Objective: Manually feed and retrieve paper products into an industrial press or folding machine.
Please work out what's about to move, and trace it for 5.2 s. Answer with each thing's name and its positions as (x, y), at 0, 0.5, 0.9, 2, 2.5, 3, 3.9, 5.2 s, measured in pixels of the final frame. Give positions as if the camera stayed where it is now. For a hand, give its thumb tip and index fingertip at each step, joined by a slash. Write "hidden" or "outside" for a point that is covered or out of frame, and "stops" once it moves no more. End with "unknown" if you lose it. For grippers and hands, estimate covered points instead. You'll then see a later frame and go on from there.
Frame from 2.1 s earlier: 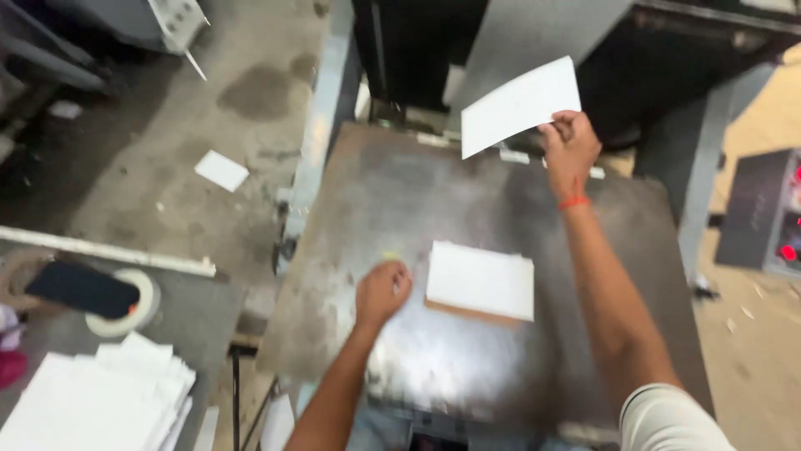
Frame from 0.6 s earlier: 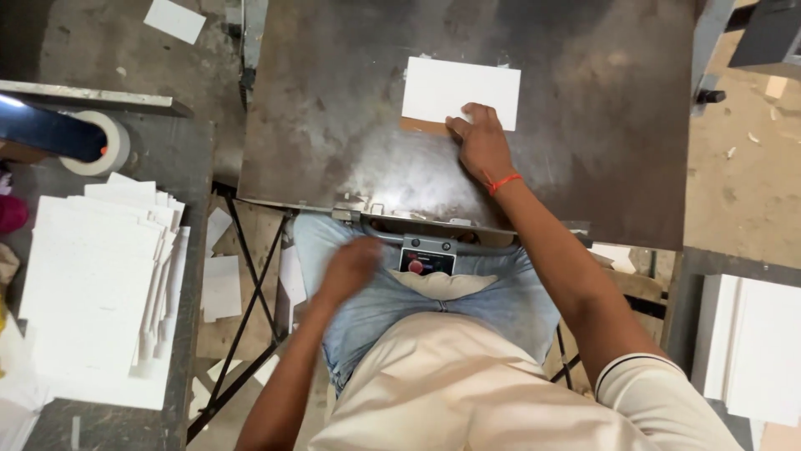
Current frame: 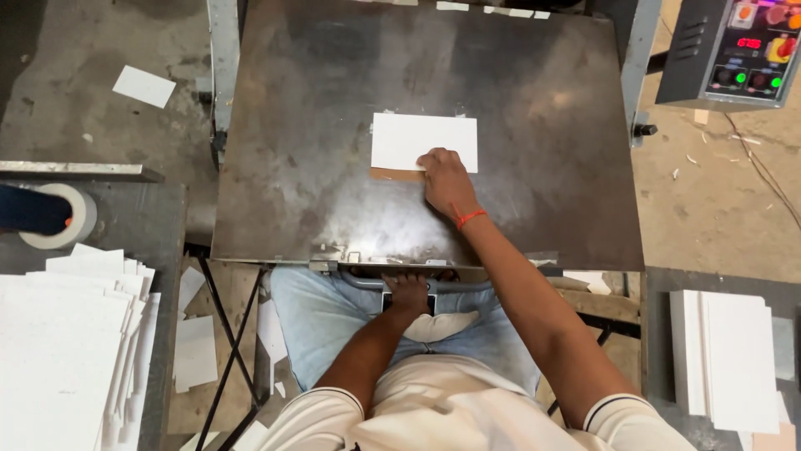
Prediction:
white paper sheet: (424, 143) (430, 124) hidden hidden (427, 100) (415, 146) (72, 351) (55, 358)
white paper sheet: (738, 361) (738, 361) (738, 361) (738, 361) (732, 356) (732, 345) (443, 164) (425, 101)
left hand: (428, 309)/(420, 276) (396, 290)/(398, 281) (353, 265)/(360, 263) (276, 292)/(275, 283) (394, 197)/(398, 194) (371, 153)/(368, 159) (101, 412)/(86, 411) (126, 347)/(102, 350)
right hand: (430, 173)/(420, 164) (442, 172)/(429, 155) (691, 280)/(700, 271) (717, 329)/(745, 297) (702, 312)/(721, 299) (710, 307)/(722, 307) (428, 181)/(417, 169) (437, 225)/(433, 219)

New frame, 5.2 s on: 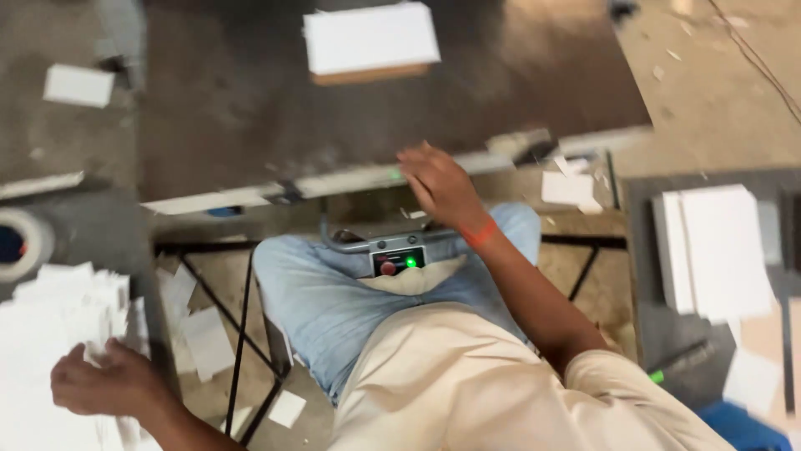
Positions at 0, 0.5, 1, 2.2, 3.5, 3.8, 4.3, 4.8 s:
white paper sheet: (44, 370) (81, 323) (81, 323) (81, 323) hidden hidden hidden hidden
white paper sheet: (372, 39) hidden hidden (393, 96) (52, 379) (57, 371) (54, 370) (64, 374)
white paper sheet: (726, 251) (726, 251) (731, 243) (718, 273) (381, 93) (385, 93) (384, 98) outside
left hand: (119, 348)/(94, 355) (282, 233)/(284, 230) (292, 234)/(296, 233) (344, 104)/(338, 111) (125, 398)/(106, 400) (137, 390)/(109, 394) (135, 392)/(106, 398) (148, 382)/(123, 389)
right hand: (408, 175)/(403, 169) (717, 233)/(754, 247) (672, 230)/(703, 233) (718, 268)/(714, 266) (390, 121)/(369, 108) (386, 126)/(373, 110) (384, 124)/(378, 114) (559, 159)/(562, 135)

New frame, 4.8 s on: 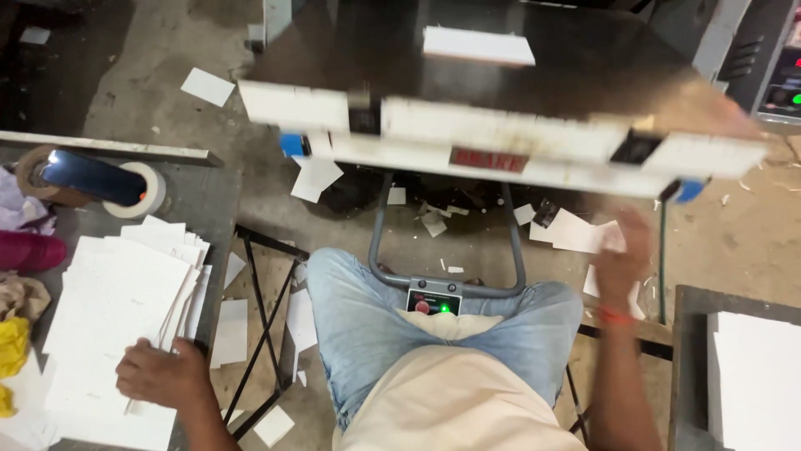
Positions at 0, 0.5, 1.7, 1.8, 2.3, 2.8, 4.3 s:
white paper sheet: (478, 46) (478, 46) (478, 46) (478, 46) (411, 153) (107, 324) (108, 319)
white paper sheet: (761, 382) (751, 389) outside outside (495, 155) (450, 149) (451, 133)
left hand: (175, 352)/(152, 353) (167, 354)/(140, 362) (433, 174)/(435, 178) (416, 123)/(420, 126) (365, 180)/(360, 177) (108, 410)/(68, 411) (177, 324)/(156, 317)
right hand: (610, 234)/(617, 212) (697, 352)/(715, 371) outside (779, 325)/(766, 328) (501, 183)/(492, 177) (461, 174)/(450, 167) (651, 259)/(657, 249)

